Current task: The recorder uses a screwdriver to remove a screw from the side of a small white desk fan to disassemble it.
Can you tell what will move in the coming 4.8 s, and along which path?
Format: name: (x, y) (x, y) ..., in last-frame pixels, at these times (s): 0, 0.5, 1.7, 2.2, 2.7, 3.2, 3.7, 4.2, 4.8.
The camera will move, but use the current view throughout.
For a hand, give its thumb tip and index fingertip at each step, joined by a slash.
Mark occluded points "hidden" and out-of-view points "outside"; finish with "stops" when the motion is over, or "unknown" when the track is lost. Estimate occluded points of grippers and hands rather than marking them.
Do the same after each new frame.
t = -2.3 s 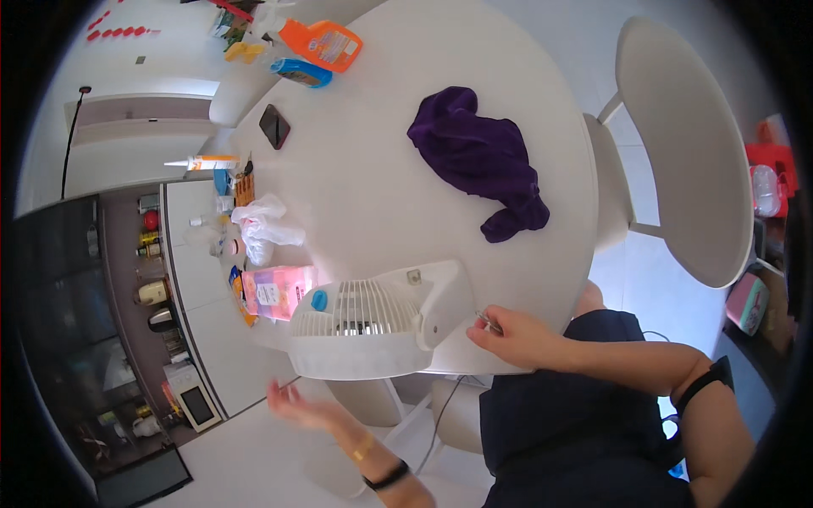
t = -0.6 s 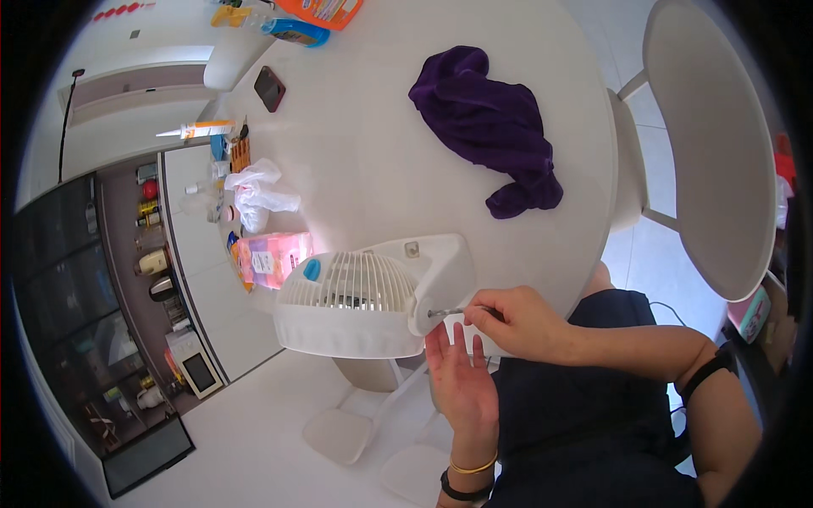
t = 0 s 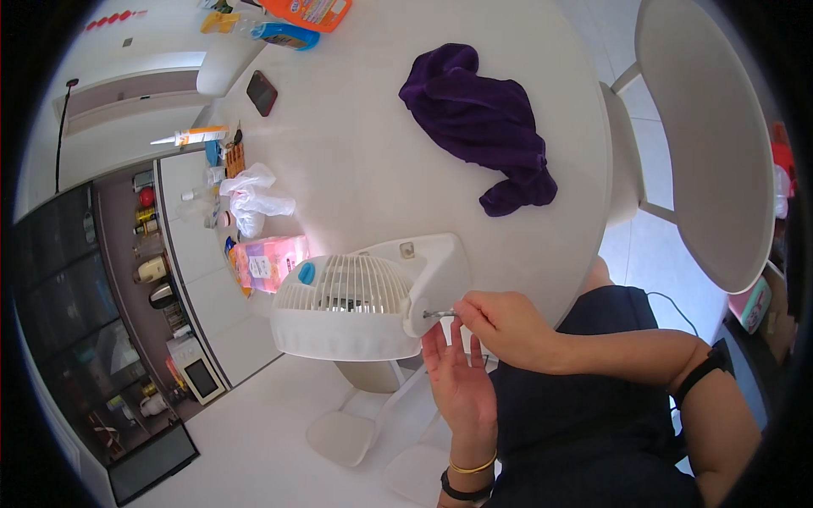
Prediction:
small metal screwdriver: (446, 314) (454, 309) (480, 306) (500, 283) (492, 285) (504, 269) (504, 257) (476, 321) (491, 293)
round white plastic cap: hidden hidden hidden hidden hidden hidden hidden (456, 313) (474, 291)
left hand: (448, 347)/(428, 321) (443, 345)/(441, 323) (430, 320)/(431, 305) (437, 315)/(438, 307) (438, 316)/(443, 306) (439, 315)/(443, 308) (451, 313)/(452, 305) (461, 311)/(465, 303) (480, 288)/(474, 286)
right hand: (461, 313)/(467, 323) (454, 313)/(460, 305) (484, 305)/(479, 293) (508, 278)/(503, 265) (502, 276)/(497, 269) (511, 261)/(508, 252) (512, 249)/(509, 242) (468, 308)/(460, 294) (489, 287)/(474, 280)

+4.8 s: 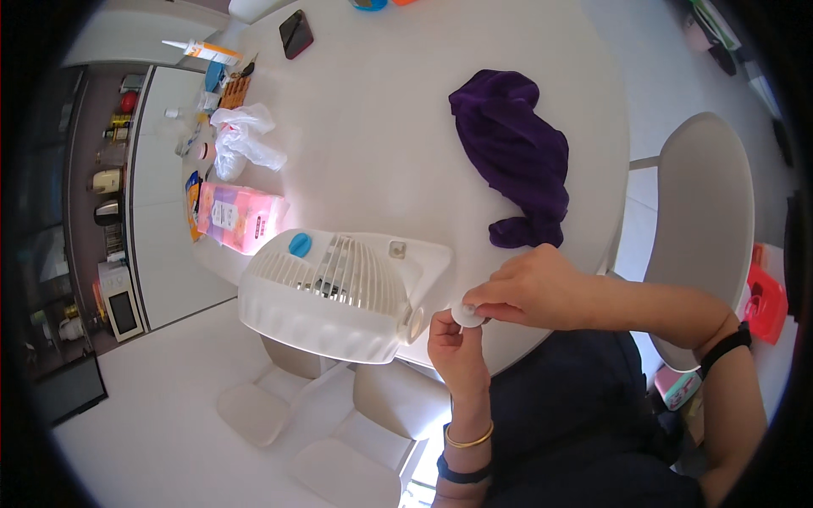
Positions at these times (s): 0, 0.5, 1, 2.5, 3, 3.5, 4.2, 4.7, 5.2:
small metal screwdriver: (486, 320) (510, 311) (510, 305) (521, 313) (513, 299) (552, 259) (576, 258) (563, 276) (455, 341)
round white plastic cap: (466, 312) (493, 298) (495, 291) (509, 301) (500, 288) (438, 164) (412, 128) (421, 124) (421, 124)
left hand: (470, 311)/(464, 307) (480, 302)/(472, 302) (490, 294)/(482, 291) (512, 298)/(501, 303) (509, 283)/(499, 275) (434, 159)/(433, 162) (411, 129)/(383, 144) (315, 336)/(265, 246) (292, 317)/(284, 235)
right hand: (485, 313)/(474, 303) (496, 292)/(486, 290) (502, 289)/(498, 284) (514, 288)/(502, 293) (512, 278)/(504, 291) (559, 242)/(549, 257) (584, 248)/(571, 259) (566, 293)/(557, 275) (446, 347)/(445, 336)

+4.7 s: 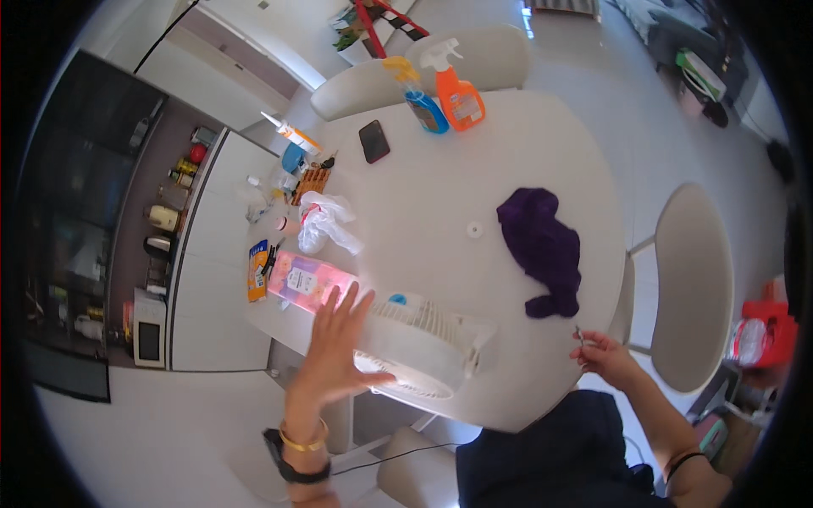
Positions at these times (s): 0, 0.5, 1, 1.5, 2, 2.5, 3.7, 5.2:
small white desk fan: (417, 348) (412, 350) (419, 344) (425, 344) (453, 348) (458, 353) (477, 354) (423, 342)
small metal screwdriver: (579, 338) (497, 392) (475, 272) (450, 232) (478, 396) (476, 389) (485, 391) (493, 374)
left hand: (397, 370)/(376, 295) (369, 363)/(374, 298) (384, 382)/(362, 358) (409, 423)/(382, 394) (422, 396)/(441, 345) (429, 391)/(432, 337) (305, 282)/(327, 265) (368, 291)/(386, 281)
right hand: (582, 349)/(575, 338) (490, 397)/(488, 391) (468, 280)/(462, 280) (456, 247)/(442, 252) (490, 404)/(475, 407) (483, 403)/(471, 406) (489, 391)/(476, 400) (493, 372)/(493, 390)

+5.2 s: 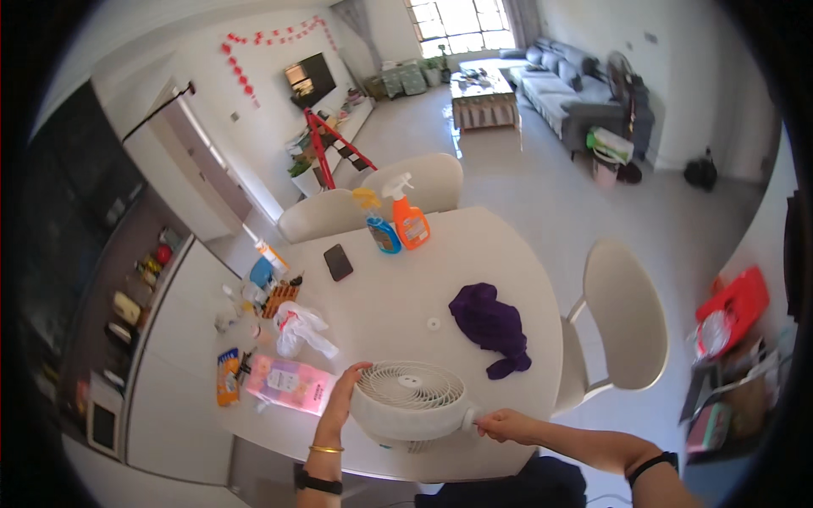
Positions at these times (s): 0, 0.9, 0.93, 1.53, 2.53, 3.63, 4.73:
left hand: (357, 372)/(369, 365) (356, 365)/(370, 358) (356, 365)/(370, 358) (355, 364)/(368, 357) (357, 362)/(371, 356) (479, 416)/(486, 419) (466, 427)/(455, 426)
right hand: (476, 420)/(480, 437) (477, 420)/(489, 419) (477, 421)/(489, 417) (481, 417)/(476, 423) (478, 419)/(490, 414) (493, 395)/(484, 398) (492, 416)/(493, 425)

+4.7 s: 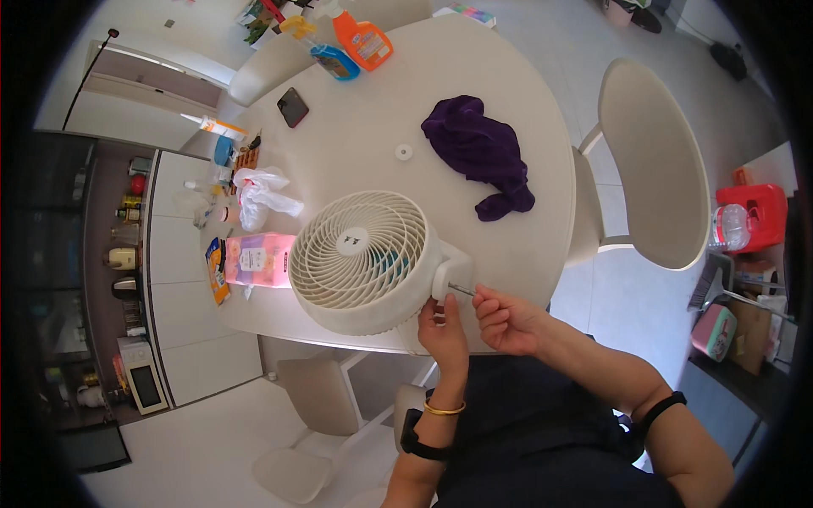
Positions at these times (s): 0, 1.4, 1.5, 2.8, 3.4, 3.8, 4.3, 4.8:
small white desk fan: (371, 264) (362, 276) (362, 275) (395, 264) (401, 257) (402, 251) (406, 258) (413, 259)
small metal screwdriver: (464, 291) (455, 295) (453, 296) (435, 293) (425, 291) (438, 296) (459, 297) (454, 289)
left hand: (450, 295)/(440, 291) (325, 311)/(364, 238) (328, 310)/(363, 237) (403, 316)/(422, 267) (409, 314)/(429, 267) (421, 307)/(440, 286) (426, 296)/(435, 287) (419, 309)/(452, 219)
right hand: (480, 283)/(481, 298) (470, 294)/(455, 321) (468, 295)/(453, 322) (445, 309)/(447, 314) (445, 318)/(453, 311) (437, 336)/(442, 302) (472, 309)/(457, 329) (470, 299)/(461, 332)

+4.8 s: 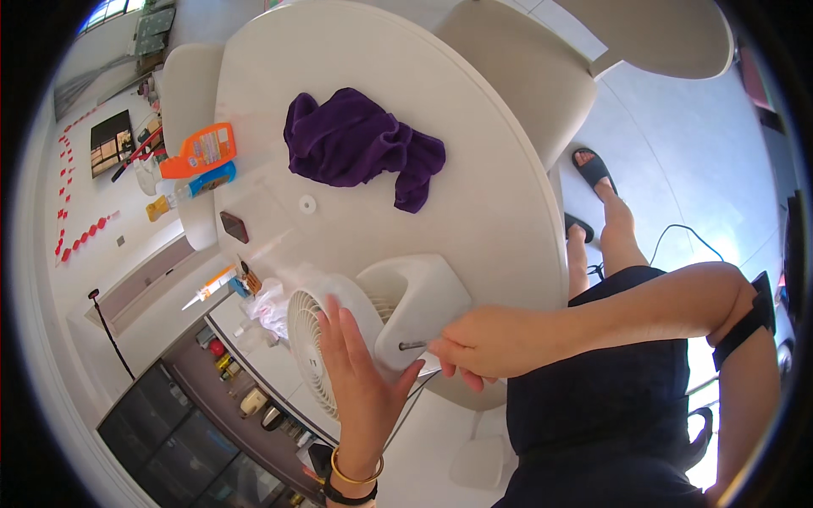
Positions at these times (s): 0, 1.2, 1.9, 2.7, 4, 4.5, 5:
left hand: (412, 363)/(336, 308) (406, 355)/(402, 339) stops
right hand: (435, 349)/(455, 375) (423, 356)/(444, 343) (428, 358)/(456, 348) (433, 353)/(414, 335) (434, 325)/(460, 365) (425, 365)/(445, 357) (426, 363)/(454, 357)

